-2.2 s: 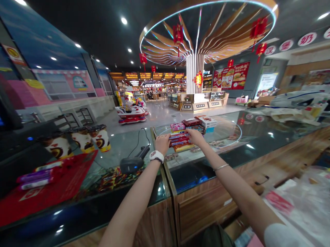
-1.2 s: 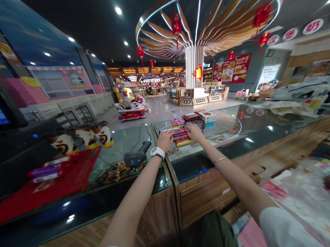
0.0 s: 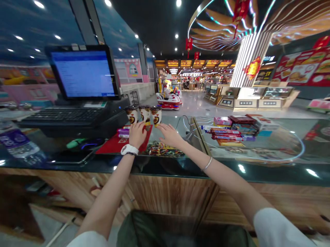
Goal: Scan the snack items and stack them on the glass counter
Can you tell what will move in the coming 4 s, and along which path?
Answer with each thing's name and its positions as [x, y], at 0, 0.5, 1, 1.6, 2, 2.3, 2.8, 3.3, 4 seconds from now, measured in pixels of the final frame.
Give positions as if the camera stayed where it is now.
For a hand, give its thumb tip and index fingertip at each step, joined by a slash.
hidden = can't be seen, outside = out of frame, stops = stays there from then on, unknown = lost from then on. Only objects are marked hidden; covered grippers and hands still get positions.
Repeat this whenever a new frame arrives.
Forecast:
magenta candy stick pack: [123, 132] [129, 132] [127, 136] [125, 130] [142, 122] [159, 120] [182, 118] [183, 123] [186, 125]
left hand: [145, 129]/[147, 124] [122, 137]/[123, 130] [121, 140]/[123, 133] [118, 137]/[119, 127] [135, 127]/[133, 120] [155, 123]/[154, 118] [177, 122]/[176, 116] [179, 126]/[178, 120] [181, 129]/[182, 123]
right hand: [160, 138]/[155, 127] [134, 136]/[133, 130] [132, 145]/[130, 136] [133, 140]/[129, 130] [149, 137]/[143, 124] [170, 135]/[165, 122] [191, 129]/[187, 118] [191, 129]/[188, 122] [192, 128]/[189, 124]

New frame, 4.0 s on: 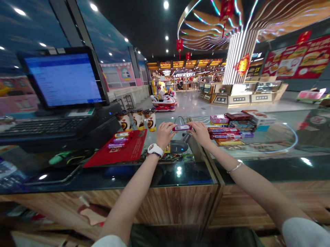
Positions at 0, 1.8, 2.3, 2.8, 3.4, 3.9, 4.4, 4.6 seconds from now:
magenta candy stick pack: [181, 128] [169, 126] [165, 127] [165, 128] [165, 128] [165, 127] [168, 127] [168, 127]
black handheld barcode scanner: [179, 145] hidden [180, 127] [180, 127] [180, 128] [180, 126] [174, 143] [175, 145]
left hand: [177, 132]/[177, 125] [164, 129]/[164, 125] stops

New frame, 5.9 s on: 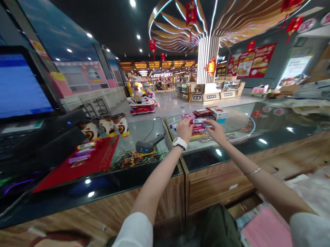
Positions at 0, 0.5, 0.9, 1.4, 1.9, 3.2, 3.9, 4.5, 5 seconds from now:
magenta candy stick pack: [199, 121] [217, 123] [216, 125] [223, 121] [222, 125] [208, 130] stops
purple candy stick pack: [79, 158] [79, 158] [79, 158] [79, 158] [79, 158] [79, 158] [83, 161] [86, 163] [87, 163]
left hand: [192, 124]/[193, 118] [210, 131]/[213, 125] [211, 134]/[212, 131] [219, 131]/[218, 126] [219, 131]/[217, 126] [148, 150]/[149, 141] [87, 159]/[86, 150] [80, 170]/[75, 164] [81, 173]/[85, 168]
right hand: [207, 128]/[202, 121] [221, 131]/[215, 126] [219, 133]/[215, 130] [226, 130]/[222, 126] [226, 130]/[222, 124] [156, 153]/[152, 138] [104, 168]/[98, 155] [91, 170]/[90, 158] [94, 174]/[92, 163]

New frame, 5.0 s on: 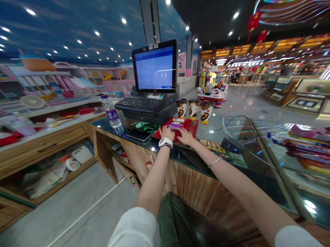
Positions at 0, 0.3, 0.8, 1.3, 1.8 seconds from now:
purple candy stick pack: [175, 127] [177, 123] [199, 116] [237, 115] [244, 116]
left hand: [171, 132]/[173, 130] [172, 132]/[176, 126] [187, 126]/[190, 115] [221, 117]/[221, 110] [228, 120]/[230, 114]
right hand: [178, 137]/[177, 129] [182, 136]/[179, 126] [203, 131]/[199, 118] [238, 134]/[235, 119] [248, 131]/[246, 116]

